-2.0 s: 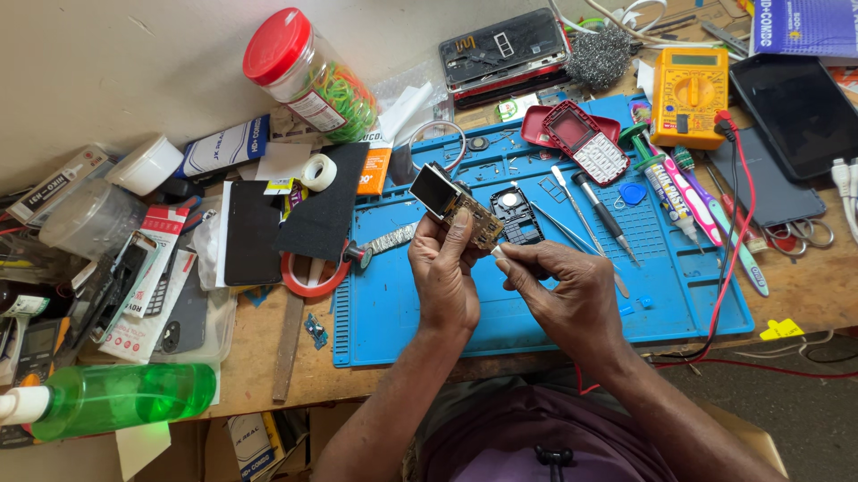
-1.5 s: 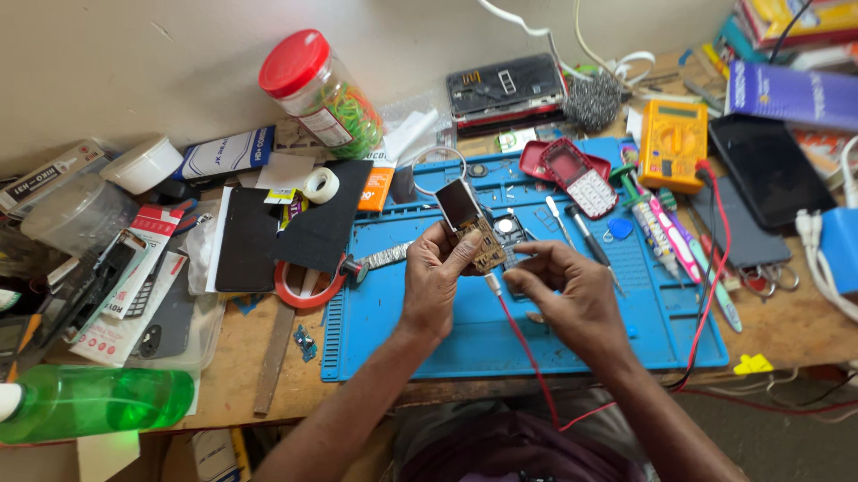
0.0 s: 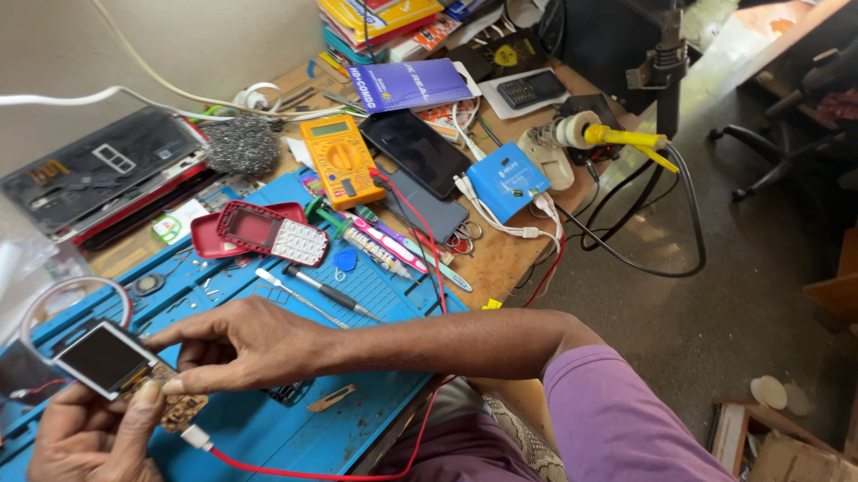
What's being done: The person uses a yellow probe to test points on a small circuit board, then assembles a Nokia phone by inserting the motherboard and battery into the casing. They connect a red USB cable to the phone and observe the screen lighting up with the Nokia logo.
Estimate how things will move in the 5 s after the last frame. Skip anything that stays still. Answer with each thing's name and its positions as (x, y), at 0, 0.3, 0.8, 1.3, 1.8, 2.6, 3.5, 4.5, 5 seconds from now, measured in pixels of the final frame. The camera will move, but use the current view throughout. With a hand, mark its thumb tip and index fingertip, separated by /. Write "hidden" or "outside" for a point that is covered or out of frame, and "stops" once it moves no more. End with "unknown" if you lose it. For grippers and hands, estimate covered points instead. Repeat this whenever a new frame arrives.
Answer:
phone motherboard with screen: (137, 382) (122, 402) (186, 421) (117, 388) (128, 382) (136, 368) (137, 369) (143, 363) (136, 373)
red USB cable: (342, 477) outside outside outside outside outside outside (265, 478) outside
left hand: (152, 391)/(122, 379) (139, 412)/(108, 401) (180, 385)/(153, 366) (135, 396)/(120, 382) (129, 398)/(116, 386) (148, 399)/(120, 360) (142, 399)/(123, 363) (137, 401)/(117, 364) (138, 404)/(117, 369)
right hand: (179, 393)/(153, 350) (158, 400)/(150, 378) (67, 362)/(86, 344) (96, 315)/(140, 319) (177, 381)/(151, 361) (175, 370)/(148, 354) (174, 381)/(147, 354) (186, 366)/(158, 334) (175, 380)/(142, 344)

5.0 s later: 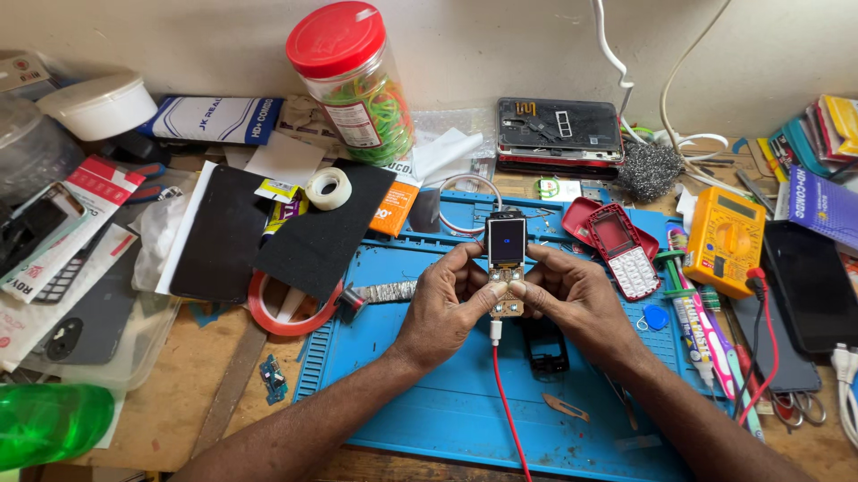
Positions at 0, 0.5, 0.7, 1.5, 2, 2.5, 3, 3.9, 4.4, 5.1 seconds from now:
right hand: (517, 289)/(511, 247) (514, 291)/(505, 266) (514, 293)/(505, 268) (515, 294)/(504, 272) (515, 293)/(505, 274) stops

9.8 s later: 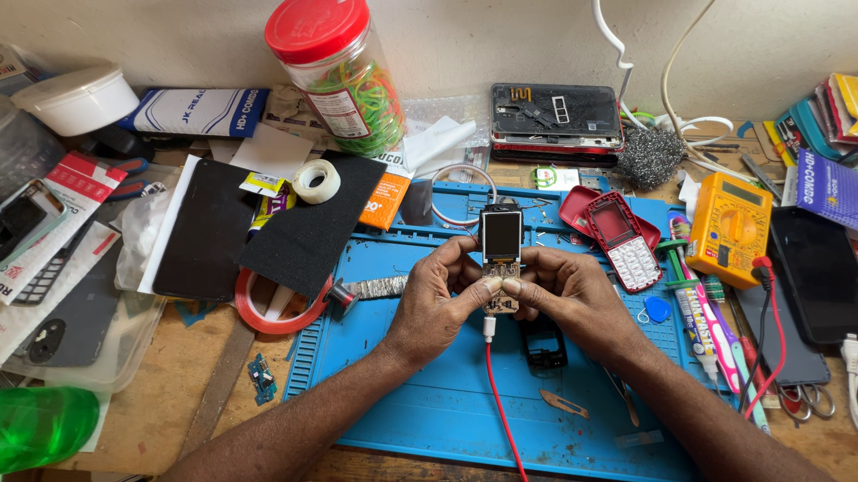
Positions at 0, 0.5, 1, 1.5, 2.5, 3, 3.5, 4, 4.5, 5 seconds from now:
right hand: (509, 287)/(500, 269) (522, 285)/(501, 273) (518, 283)/(504, 281) (517, 284)/(506, 285) (518, 284)/(504, 282) (516, 284)/(508, 287) (517, 285)/(509, 289) (516, 286)/(507, 288) (516, 285)/(506, 288) (526, 261)/(499, 264)

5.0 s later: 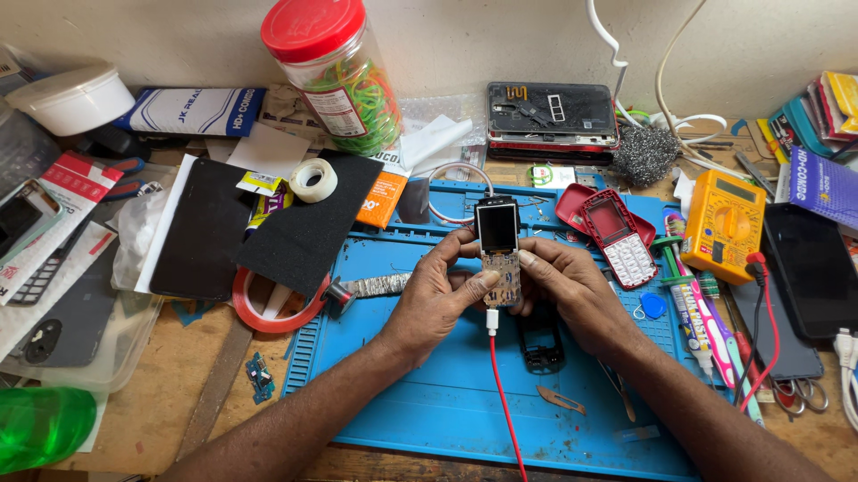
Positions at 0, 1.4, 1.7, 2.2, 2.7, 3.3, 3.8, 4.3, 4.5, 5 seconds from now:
phone motherboard with screen: (499, 252) (453, 280) (452, 274) (452, 265) stops
red USB cable: (507, 414) (494, 440) stops
black phone battery: hidden (545, 255) (511, 275) (497, 332) (496, 334) stops
small scalpel blade: (560, 399) (560, 399) (560, 399) (560, 399) (549, 376) (567, 348) (524, 343) stops
left hand: (496, 274)/(492, 229) (447, 286)/(430, 228) (504, 288)/(513, 262) (510, 351)/(510, 337) (510, 354)/(509, 341) stops
right hand: (523, 257)/(496, 260) (566, 237)/(533, 241) (540, 254)/(515, 266) (601, 351)/(599, 339) (581, 409)/(560, 381) (575, 356)/(582, 344) (537, 355)/(536, 336) stops

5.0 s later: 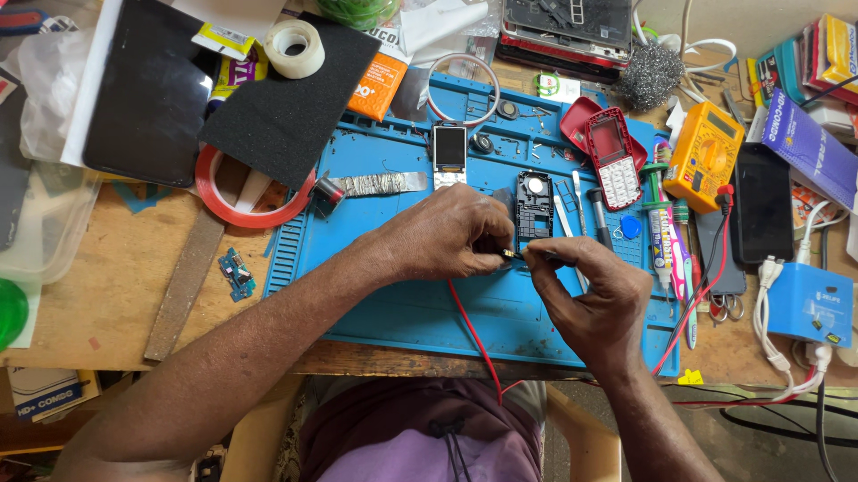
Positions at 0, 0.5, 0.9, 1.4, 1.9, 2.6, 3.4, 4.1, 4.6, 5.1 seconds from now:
black phone battery: (493, 248) (493, 247) (499, 256) (513, 260) stops
small scalpel blade: (524, 254) (523, 253) (527, 252) (545, 257) (540, 271) stops
left hand: (499, 265)/(498, 255) (498, 264)/(498, 256) (504, 273)/(481, 254) (522, 298)/(519, 241) stops
right hand: (532, 262)/(536, 247) (531, 262)/(533, 248) (541, 256)/(552, 246) (551, 264)/(559, 256) (537, 288)/(547, 270) stops

